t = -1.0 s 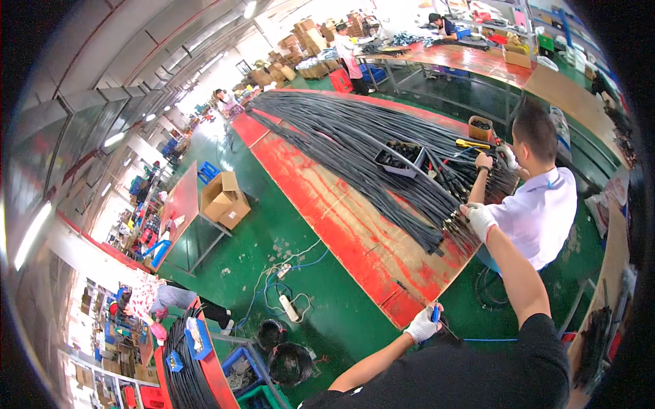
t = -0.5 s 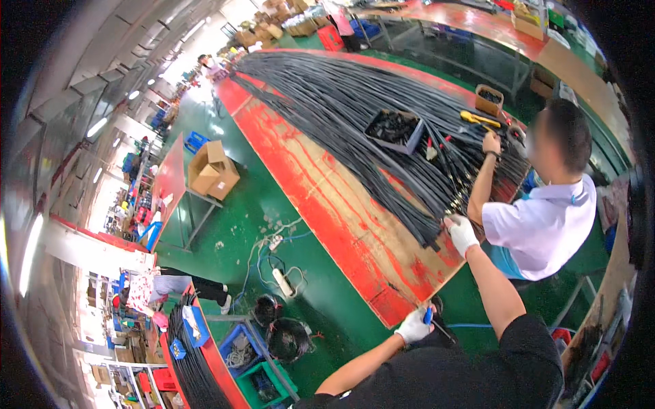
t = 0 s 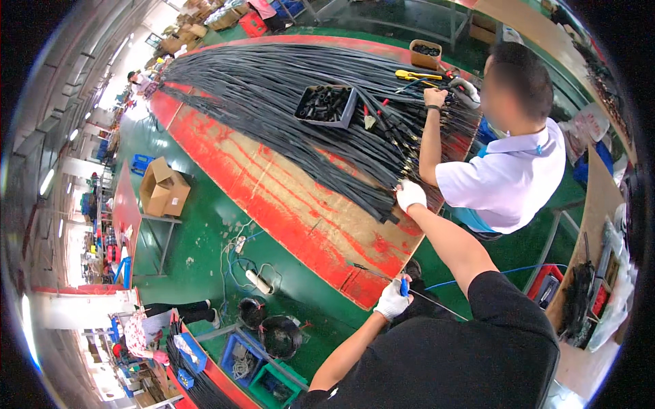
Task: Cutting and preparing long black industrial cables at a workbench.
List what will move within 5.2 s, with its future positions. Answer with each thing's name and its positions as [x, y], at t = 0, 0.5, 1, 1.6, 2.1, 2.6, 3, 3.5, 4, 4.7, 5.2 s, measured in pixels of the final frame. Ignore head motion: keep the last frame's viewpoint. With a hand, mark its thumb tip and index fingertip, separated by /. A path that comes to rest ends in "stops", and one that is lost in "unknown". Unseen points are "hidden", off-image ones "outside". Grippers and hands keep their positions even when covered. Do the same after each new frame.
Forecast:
blue air blow gun: [404, 286] [411, 281] [402, 283] [376, 288] [364, 279] [337, 236] [330, 249] [335, 263] [351, 248] [370, 266] [369, 290]
thin metal cable with black tip: [420, 296] [422, 289] [432, 286] hidden hidden [398, 256] [396, 269] [425, 285] [447, 274] [465, 292] [448, 302]
long flat black sleeve: hidden hidden hidden [323, 178] [324, 183] [281, 179] [256, 190] [250, 206] [275, 193] [290, 203] [309, 212]
left hand: [411, 297]/[408, 281] [416, 292]/[414, 276] [406, 290]/[406, 271] [385, 293]/[376, 279] [372, 284]/[363, 268] [348, 242]/[341, 219] [344, 252]/[335, 235] [345, 264]/[337, 256] [358, 246]/[349, 240] [381, 267]/[373, 259] [374, 290]/[364, 281]
right hand: [398, 184]/[402, 187] [357, 236]/[349, 226] [380, 222]/[385, 217] [377, 211]/[382, 207] [369, 216]/[374, 212] [350, 235]/[350, 235] [349, 252]/[352, 251] [388, 256]/[387, 256] [434, 262]/[432, 267] [454, 288]/[453, 290] [437, 301]/[436, 299]

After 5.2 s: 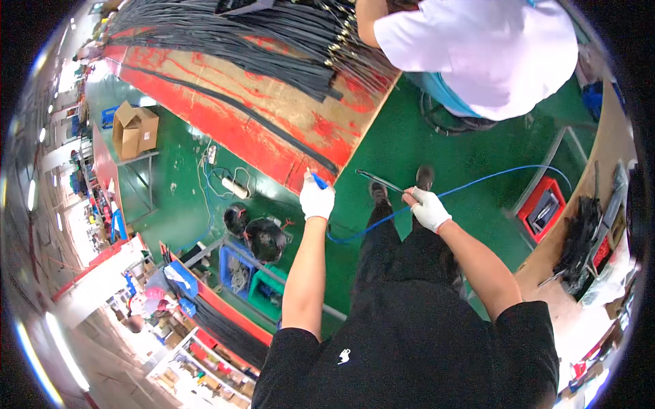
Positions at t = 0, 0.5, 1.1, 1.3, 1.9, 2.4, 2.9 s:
blue air blow gun: [320, 182] [322, 167] [320, 165] [321, 164] [318, 165] [324, 167] [334, 171]
thin metal cable with black tip: [420, 199] [413, 212] [399, 212] [396, 207] [392, 205] [388, 203] [383, 204]
long flat black sleeve: [235, 104] [263, 112] [267, 115] [269, 117] [271, 116] [272, 117] [269, 123]
left hand: [327, 182]/[313, 172] [331, 171]/[323, 156] [328, 170]/[325, 155] [324, 169]/[323, 155] [326, 170]/[323, 155] [331, 170]/[320, 155] [339, 177]/[329, 162]
right hand: [405, 198]/[405, 195] [397, 205]/[396, 204] [383, 203]/[385, 202] [381, 198]/[381, 199] [376, 195]/[376, 196] [369, 192]/[369, 194] [349, 186]/[352, 188]

